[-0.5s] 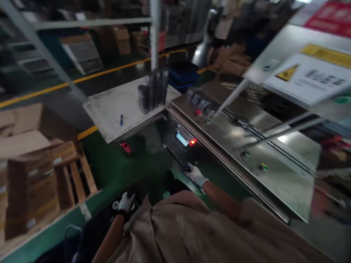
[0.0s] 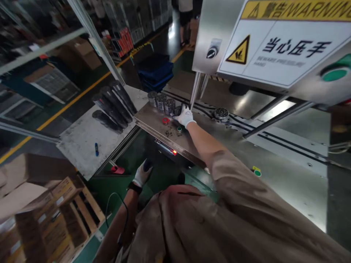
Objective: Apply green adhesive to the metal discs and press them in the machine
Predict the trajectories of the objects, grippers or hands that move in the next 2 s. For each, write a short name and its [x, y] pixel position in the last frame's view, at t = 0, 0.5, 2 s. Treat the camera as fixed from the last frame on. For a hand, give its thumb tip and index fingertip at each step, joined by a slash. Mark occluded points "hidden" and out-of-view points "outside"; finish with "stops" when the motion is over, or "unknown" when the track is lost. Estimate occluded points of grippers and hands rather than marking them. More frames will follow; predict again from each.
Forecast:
round slotted metal disc stack: [178, 110] [192, 123] [220, 112]
left hand: [152, 167]/[150, 160] [189, 124]/[188, 112] [178, 137]/[181, 130]
right hand: [174, 117]/[182, 106] [190, 131]/[192, 112] [215, 113]/[228, 106]

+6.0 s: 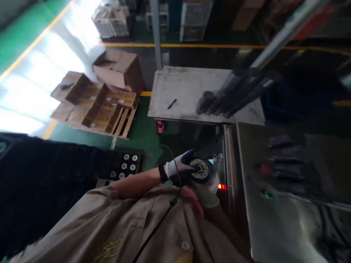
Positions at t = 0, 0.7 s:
round slotted metal disc stack: [200, 169] [97, 158]
left hand: [200, 172]/[202, 152] [84, 159]/[94, 153]
right hand: [187, 175]/[204, 163] [98, 166]/[92, 150]

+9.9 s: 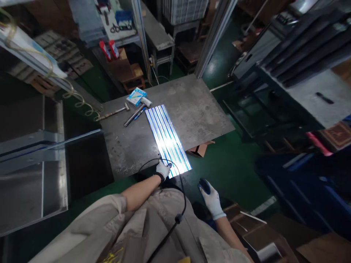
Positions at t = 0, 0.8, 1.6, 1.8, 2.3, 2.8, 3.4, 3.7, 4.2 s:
long blue and silver strip: hidden [138, 153] [105, 140] [85, 138] [59, 135] [53, 129] [75, 138] [55, 139] [55, 139]
right hand: [198, 185]/[198, 179] [148, 156]/[140, 144] unknown

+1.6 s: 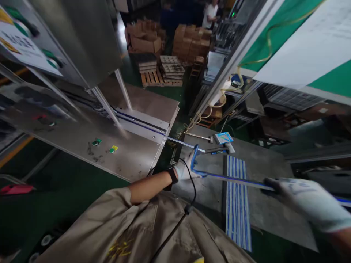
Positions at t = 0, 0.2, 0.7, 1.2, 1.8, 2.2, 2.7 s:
long blue and silver strip: [263, 186] [223, 160] [178, 131] [178, 125] [174, 135] [163, 126] [163, 126]

